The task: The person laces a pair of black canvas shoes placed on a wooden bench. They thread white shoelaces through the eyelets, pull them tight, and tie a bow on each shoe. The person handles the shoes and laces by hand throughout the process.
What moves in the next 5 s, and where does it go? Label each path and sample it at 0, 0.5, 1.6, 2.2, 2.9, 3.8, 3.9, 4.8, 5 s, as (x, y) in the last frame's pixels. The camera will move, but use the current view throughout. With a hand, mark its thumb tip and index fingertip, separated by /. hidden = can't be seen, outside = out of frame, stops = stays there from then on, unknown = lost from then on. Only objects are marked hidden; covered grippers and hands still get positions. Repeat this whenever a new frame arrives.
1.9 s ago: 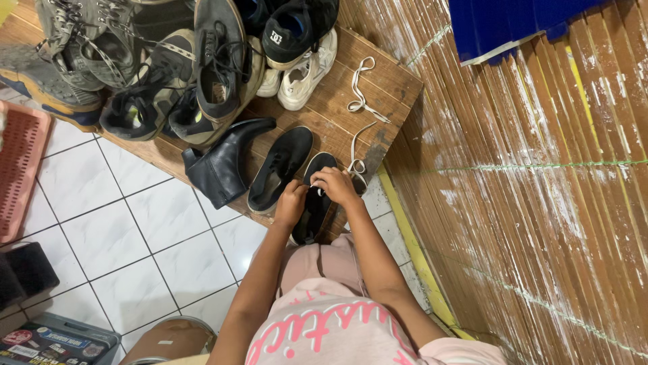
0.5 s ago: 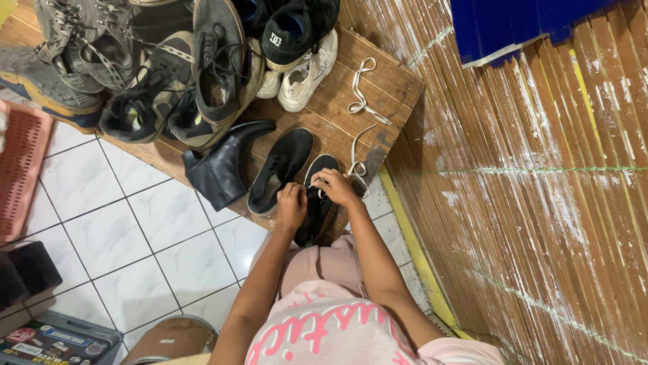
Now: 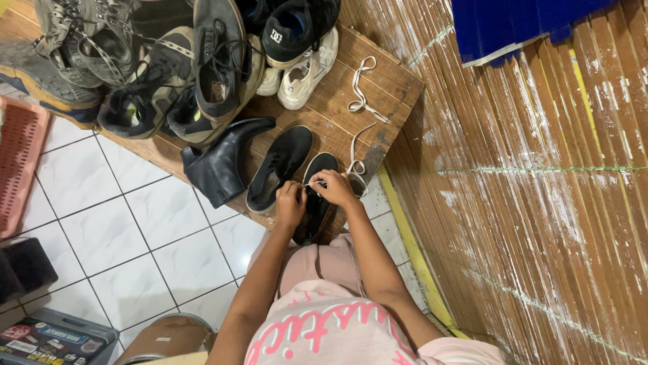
white shoelace: (353, 167) (354, 167) (354, 168) (354, 168) (354, 167) (355, 167) (355, 167) (356, 171) (347, 179)
left hand: (304, 189)/(302, 186) (304, 189)/(302, 187) (304, 190)/(302, 186) (303, 189)/(302, 186) (304, 191)/(304, 186) (298, 186)/(296, 186) (297, 189)/(297, 186) (284, 176)/(283, 176) (243, 157)/(246, 157)

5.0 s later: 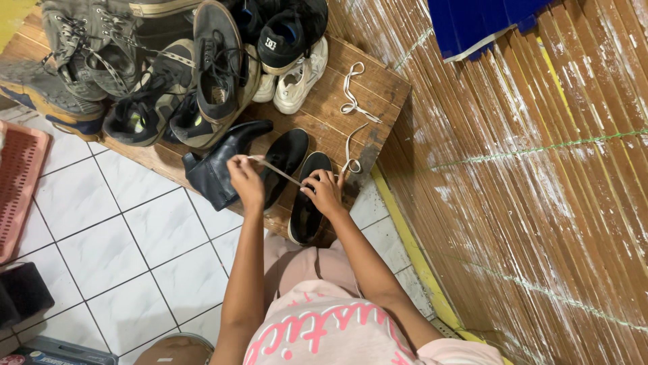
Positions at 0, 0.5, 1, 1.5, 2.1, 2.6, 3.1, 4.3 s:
white shoelace: (342, 174) (298, 182) (300, 180) (305, 177) (297, 179) (311, 188) (313, 188) (329, 156)
left hand: (243, 157)/(246, 157) (224, 139)/(207, 134) (283, 163)/(290, 169) (303, 173)/(294, 180) (274, 148)/(278, 149) (285, 143)/(291, 148) (279, 123)/(291, 127) (328, 146)/(331, 139)
right hand: (302, 190)/(304, 186) (302, 189)/(306, 184) (302, 190)/(307, 186) (301, 190)/(308, 186) (299, 190)/(305, 185) (325, 182)/(337, 193) (323, 187)/(325, 201) (348, 146)/(332, 150)

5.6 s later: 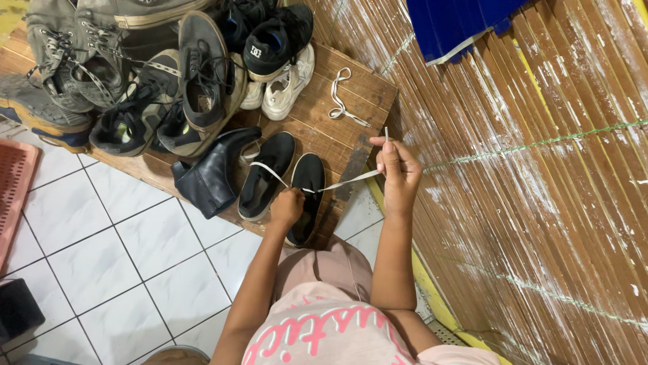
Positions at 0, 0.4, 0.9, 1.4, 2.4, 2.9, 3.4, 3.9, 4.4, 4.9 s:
right hand: (389, 144)/(374, 143) (352, 150)/(348, 138) (334, 164)/(333, 157) (323, 177)/(323, 172) (306, 192)/(306, 192) (307, 189)/(307, 189) (308, 189)/(308, 189) (308, 187)/(307, 187) (310, 189)/(310, 187) (332, 172)/(332, 163)

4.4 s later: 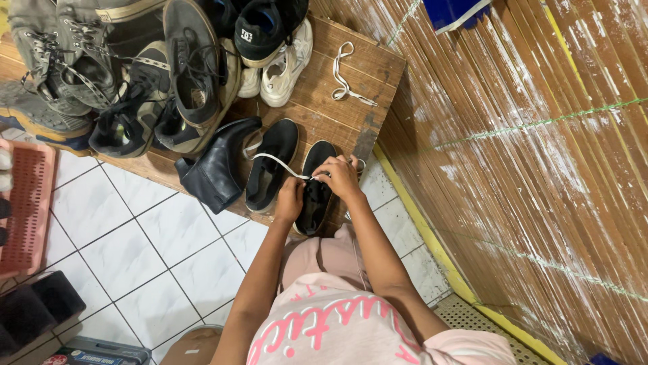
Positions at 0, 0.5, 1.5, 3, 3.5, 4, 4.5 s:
right hand: (315, 179)/(315, 176) (338, 158)/(337, 149) (334, 162)/(343, 154) (313, 172)/(312, 166) (315, 174)/(316, 171) stops

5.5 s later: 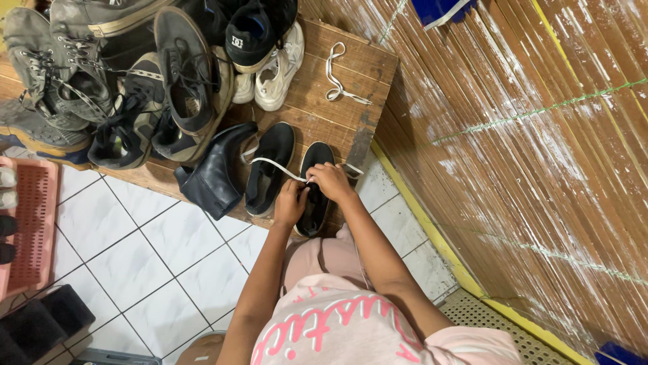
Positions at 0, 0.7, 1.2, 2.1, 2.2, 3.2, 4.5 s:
white shoelace: (305, 180) (303, 180) (304, 181) (299, 181) (298, 180) (291, 178) (282, 184)
left hand: (306, 189)/(302, 186) (304, 186)/(303, 183) (303, 186)/(302, 182) (295, 183)/(292, 180) (292, 180)/(287, 177) (259, 168)/(254, 160) (224, 180)/(227, 184)

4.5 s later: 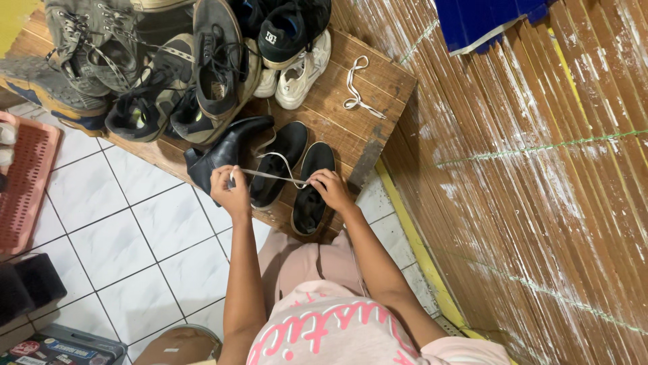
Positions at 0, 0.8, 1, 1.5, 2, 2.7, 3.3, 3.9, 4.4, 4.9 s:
black canvas shoe: (313, 190) (311, 192) (312, 193) (312, 193) (312, 193) (312, 193) (315, 190) (316, 192) (325, 192) (331, 197)
white shoelace: (291, 179) (284, 190) (288, 186) (297, 189) (298, 161) (299, 174) (282, 171) (283, 175) (289, 180) (292, 184)
left hand: (235, 167)/(238, 171) (217, 181)/(214, 183) (223, 163)/(216, 169) (295, 139)/(309, 143) (253, 105)/(270, 108) (293, 131)/(291, 132) (315, 182)/(313, 182) (309, 191)/(306, 191) (324, 198)/(323, 199) (337, 203)/(338, 201)
right hand: (311, 181)/(310, 180) (290, 190)/(294, 185) (298, 165)/(301, 163) (302, 153)/(299, 146) (301, 164)/(300, 162) (307, 176)/(309, 159) (315, 186)/(322, 192) (318, 193)/(321, 191) (339, 189)/(342, 184) (347, 188)/(348, 186)

